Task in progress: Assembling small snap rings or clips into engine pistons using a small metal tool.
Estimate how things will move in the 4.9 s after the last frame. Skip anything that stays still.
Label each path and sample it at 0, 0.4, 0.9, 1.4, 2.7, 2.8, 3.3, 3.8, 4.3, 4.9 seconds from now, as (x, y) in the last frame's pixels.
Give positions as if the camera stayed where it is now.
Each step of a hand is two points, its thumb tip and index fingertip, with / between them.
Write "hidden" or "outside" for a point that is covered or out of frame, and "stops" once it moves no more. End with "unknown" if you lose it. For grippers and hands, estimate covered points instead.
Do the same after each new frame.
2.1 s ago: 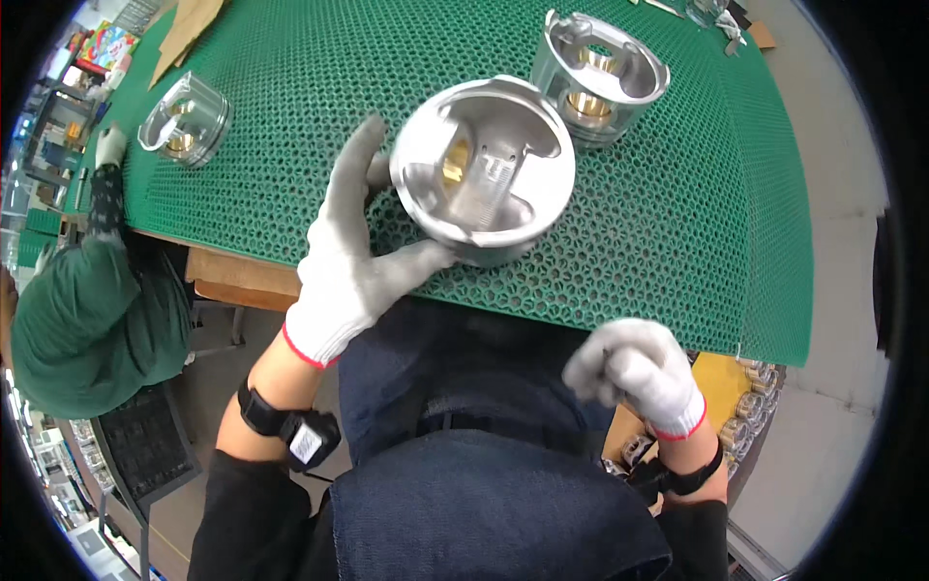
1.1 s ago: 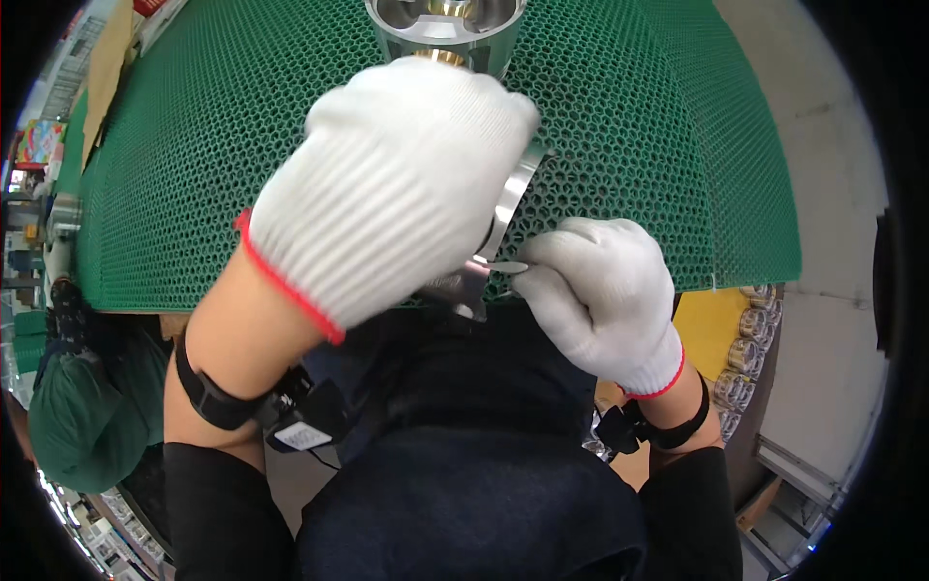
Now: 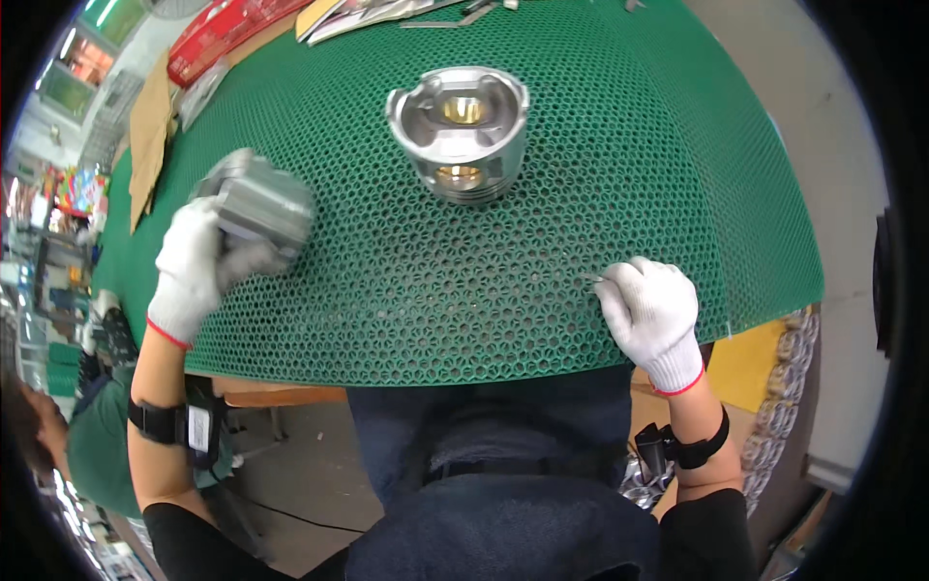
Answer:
aluminium piston with brass bushings: (258, 211) (187, 209) stops
aluminium piston with brass bushings: (460, 134) (460, 134) (467, 129) (374, 343) (472, 367) (475, 366) (468, 305) (372, 307) (416, 291) (485, 325)
slim pointed metal tool: (595, 279) (588, 289) (601, 260) hidden (528, 327) (530, 329) (537, 354) hidden hidden (517, 352)
left hand: (271, 266)/(257, 214) (381, 185)/(413, 115) (451, 160)/(454, 124) (359, 381)/(339, 351) (471, 347)/(485, 290) (475, 342)/(488, 286) (492, 232)/(504, 199) (382, 351)/(277, 280) (413, 286)/(399, 206) (498, 298)/(509, 239)
right hand: (599, 283)/(615, 287) (604, 295)/(611, 291) (602, 277)/(608, 272) (621, 271)/(622, 266) (525, 360)/(531, 364) (521, 363)/(530, 367) (535, 367)/(571, 360) (574, 405)/(567, 400) (588, 378)/(564, 397) (519, 360)/(535, 357)

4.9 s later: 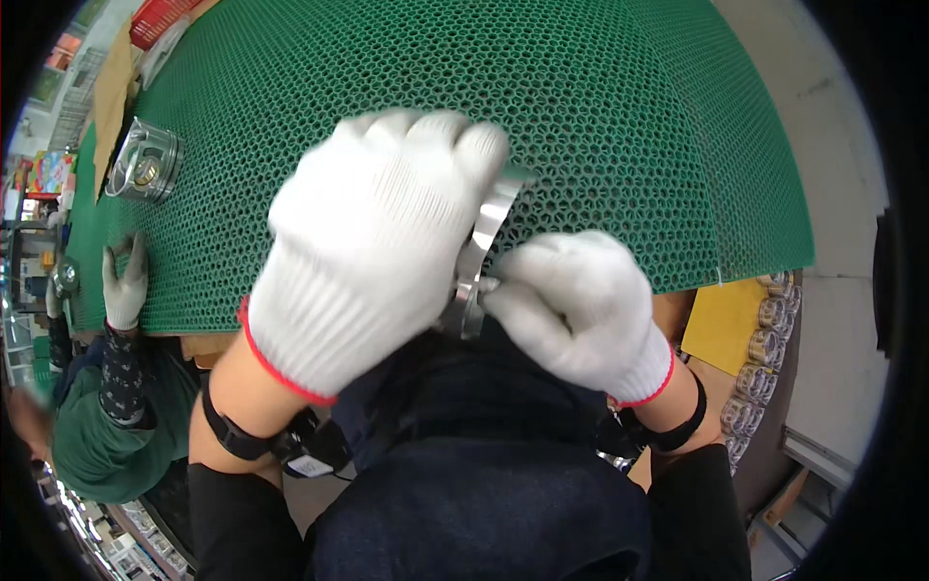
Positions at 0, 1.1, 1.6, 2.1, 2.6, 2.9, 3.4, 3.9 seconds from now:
aluminium piston with brass bushings: (450, 247) (321, 230) (161, 186) (152, 189) stops
slim pointed metal tool: (489, 285) (573, 106) stops
left hand: (466, 218)/(478, 149) (328, 320)/(320, 258) (156, 162)/(144, 127) (649, 322)/(700, 264) (691, 279)/(711, 254) (676, 290)/(715, 248) (698, 444)/(708, 427) (503, 475)/(499, 348)
right hand: (491, 289)/(510, 287) (753, 515)/(767, 470) (660, 347)/(661, 342) (640, 321)/(649, 315) (636, 305)/(645, 297) (633, 318)/(637, 308) (703, 400)/(704, 386) (763, 260)/(713, 234)

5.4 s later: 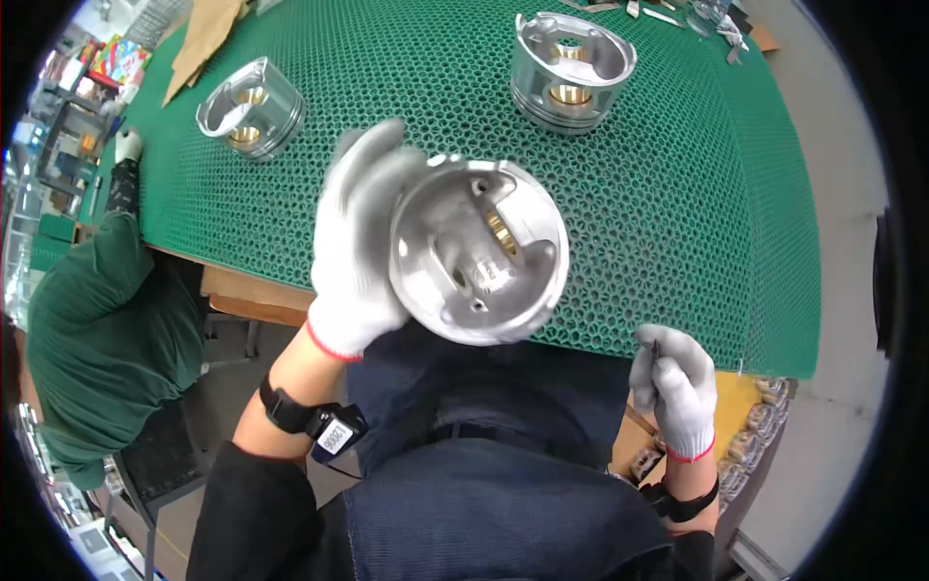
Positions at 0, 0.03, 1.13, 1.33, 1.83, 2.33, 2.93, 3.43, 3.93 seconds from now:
aluminium piston with brass bushings: (479, 251) (479, 237) (566, 271) (560, 253) (539, 218) (484, 234) (577, 307) (555, 257) (276, 98)
slim pointed metal tool: (655, 352) (660, 355) (610, 290) (615, 305) hidden hidden (622, 299) (565, 320) (664, 271)
left hand: (452, 216)/(431, 153) (455, 206)/(422, 142) (598, 215)/(608, 185) (616, 187)/(629, 169) (547, 141)/(575, 108) (413, 271)/(386, 193) (565, 293)/(611, 244) (591, 200)/(605, 170) (237, 92)/(233, 78)
right hand: (656, 354)/(632, 324) (656, 358)/(633, 327) (623, 307)/(625, 286) (643, 318)/(635, 292) (655, 373)/(646, 357) (619, 389)/(588, 394) (630, 318)/(618, 312) (580, 323)/(599, 323) (670, 276)/(680, 283)

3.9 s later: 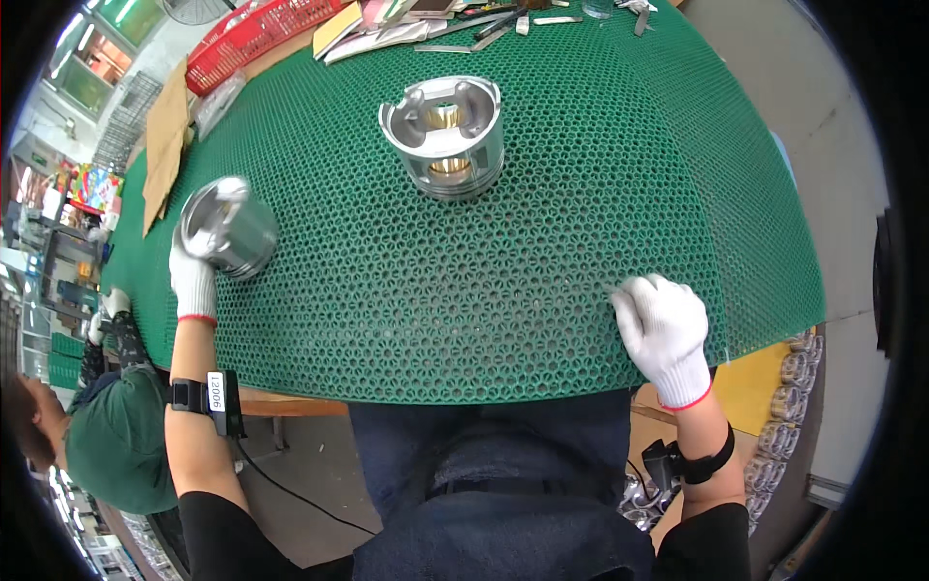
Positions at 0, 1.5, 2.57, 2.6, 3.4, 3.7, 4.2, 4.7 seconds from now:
aluminium piston with brass bushings: (229, 228) (205, 237) stops
aluminium piston with brass bushings: (446, 137) (372, 336) (487, 369) (485, 368) (470, 313) (370, 321) (393, 305) (485, 389)
slim pointed metal tool: (611, 289) hidden (519, 368) (516, 369) (552, 416) hidden hidden hidden
left hand: (200, 225)/(193, 211) (354, 383)/(327, 344) (490, 338)/(511, 291) (491, 333)/(513, 285) (484, 241)/(507, 208) (399, 407)/(300, 319) (373, 302)/(355, 246) (483, 372)/(494, 324)

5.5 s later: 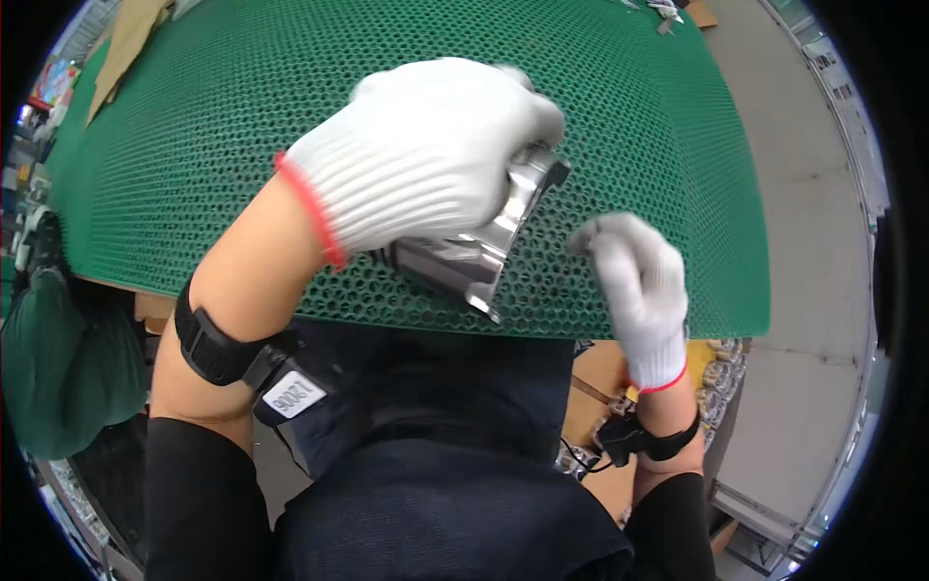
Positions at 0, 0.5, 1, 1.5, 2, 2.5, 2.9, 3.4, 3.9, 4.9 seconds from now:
aluminium piston with brass bushings: (472, 240) (354, 172) (133, 107) (135, 111) (139, 117) (144, 126) stops
aluminium piston with brass bushings: hidden hidden hidden hidden hidden hidden hidden (336, 163) (313, 217) (460, 241)
aluminium piston with brass bushings: hidden hidden hidden hidden hidden hidden hidden (712, 249) (549, 57) (549, 57)
slim pointed metal tool: (543, 250) (627, 138) (627, 138) (627, 138) (627, 138) (627, 138) (627, 138) (627, 138) (627, 138) hidden
left hand: (486, 161)/(526, 119) (283, 343)/(297, 263) (117, 110)/(119, 88) (616, 316)/(647, 251) (615, 331)/(671, 292) (682, 401)/(698, 387) (628, 471)/(630, 459) (286, 128)/(309, 140) (313, 300)/(298, 227) (462, 216)/(494, 157)
right hand: (578, 241)/(568, 231) (684, 286)/(695, 247) (553, 491)/(554, 489) (534, 455)/(546, 444) (532, 443)/(541, 442) (611, 413)/(606, 403) (625, 427)/(625, 404) (729, 247)/(715, 244) (626, 75)/(623, 60) (594, 317)/(575, 278)

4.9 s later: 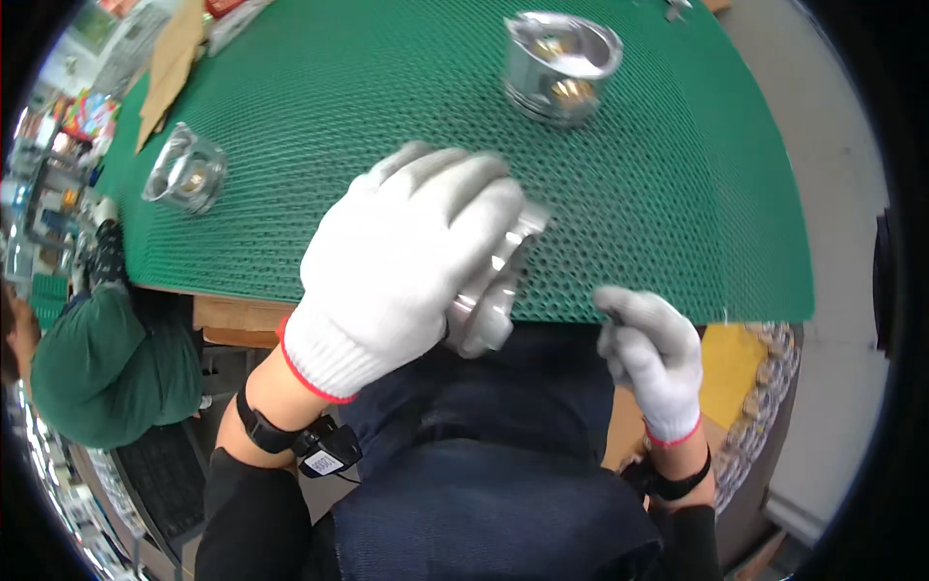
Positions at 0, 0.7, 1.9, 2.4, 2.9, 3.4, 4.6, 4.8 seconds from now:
aluminium piston with brass bushings: (472, 269) (497, 236) (368, 212) (389, 229) (489, 259) (460, 223) (241, 80) (241, 80)
slim pointed metal tool: hidden (535, 246) hidden hidden (540, 240) hidden (617, 236) (619, 237)
left hand: (473, 244)/(496, 186) (524, 208)/(533, 154) (396, 264)/(291, 184) (379, 215)/(377, 148) (480, 248)/(510, 193) (460, 182)/(490, 114) (570, 92)/(585, 59) (549, 86)/(549, 58)
right hand: (613, 332)/(595, 294) (560, 259)/(555, 238) (587, 357)/(559, 345) (571, 368)/(555, 377) (539, 263)/(539, 263) (562, 279)/(571, 274) (619, 245)/(634, 247) (618, 245)/(632, 245)

